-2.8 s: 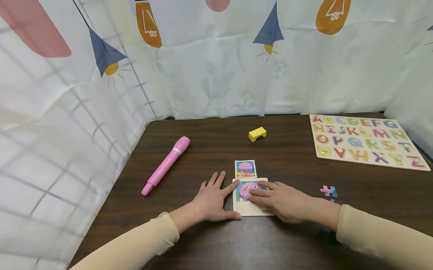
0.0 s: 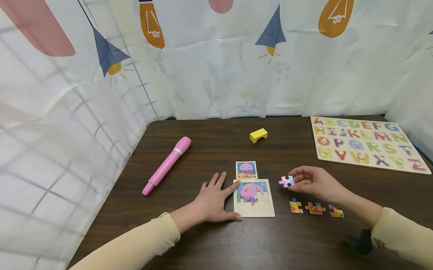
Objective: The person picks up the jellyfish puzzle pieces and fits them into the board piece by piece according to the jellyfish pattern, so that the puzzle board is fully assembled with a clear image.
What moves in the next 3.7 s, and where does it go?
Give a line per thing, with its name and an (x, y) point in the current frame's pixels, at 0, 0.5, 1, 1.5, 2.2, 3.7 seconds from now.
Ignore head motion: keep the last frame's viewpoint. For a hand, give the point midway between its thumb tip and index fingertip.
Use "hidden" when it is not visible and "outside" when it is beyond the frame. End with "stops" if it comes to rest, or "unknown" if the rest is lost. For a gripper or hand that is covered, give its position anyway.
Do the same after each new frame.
pink and blue jigsaw piece: (287, 181) (267, 192) (263, 195) stops
right hand: (286, 183) (265, 195) (260, 201) (260, 202) (259, 202) (262, 197)

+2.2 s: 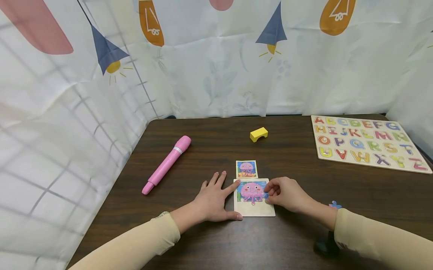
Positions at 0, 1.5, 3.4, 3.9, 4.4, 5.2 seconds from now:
yellow jigsaw corner piece with blue tab: (297, 206) (297, 206) (294, 203) (280, 194) (256, 196) (243, 206)
right hand: (260, 201) (262, 196) (288, 205) (274, 193) (251, 198) (239, 212)

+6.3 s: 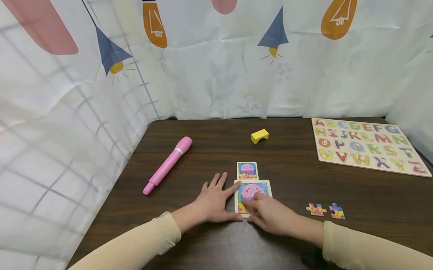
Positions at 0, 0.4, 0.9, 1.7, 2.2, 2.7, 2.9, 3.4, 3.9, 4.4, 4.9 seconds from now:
pink and orange jigsaw piece with side tabs: (316, 210) (316, 210) (316, 210) (316, 210) (316, 210) (316, 210) (315, 210) (305, 193) (281, 191) (255, 208) (253, 208)
right hand: (239, 214) (242, 215) (244, 218) (251, 209) (306, 201) (314, 214) (313, 213) (303, 195) (278, 194) (254, 211) (251, 214)

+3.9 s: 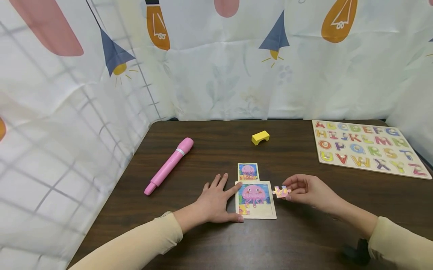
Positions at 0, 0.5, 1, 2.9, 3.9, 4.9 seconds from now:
pink and orange jigsaw piece with side tabs: (282, 192) (256, 208) stops
right hand: (279, 194) (255, 211) (252, 214) (254, 222) (267, 211) (334, 211)

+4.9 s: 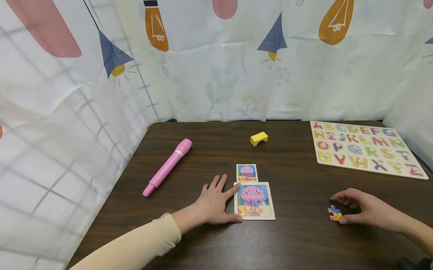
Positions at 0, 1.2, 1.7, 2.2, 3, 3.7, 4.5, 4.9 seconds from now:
blue, yellow and pink jigsaw corner piece: (335, 213) (301, 192) (272, 201) (266, 209) stops
right hand: (332, 211) (296, 193) (269, 204) (262, 214) (261, 214) (262, 212) (260, 208) (258, 208)

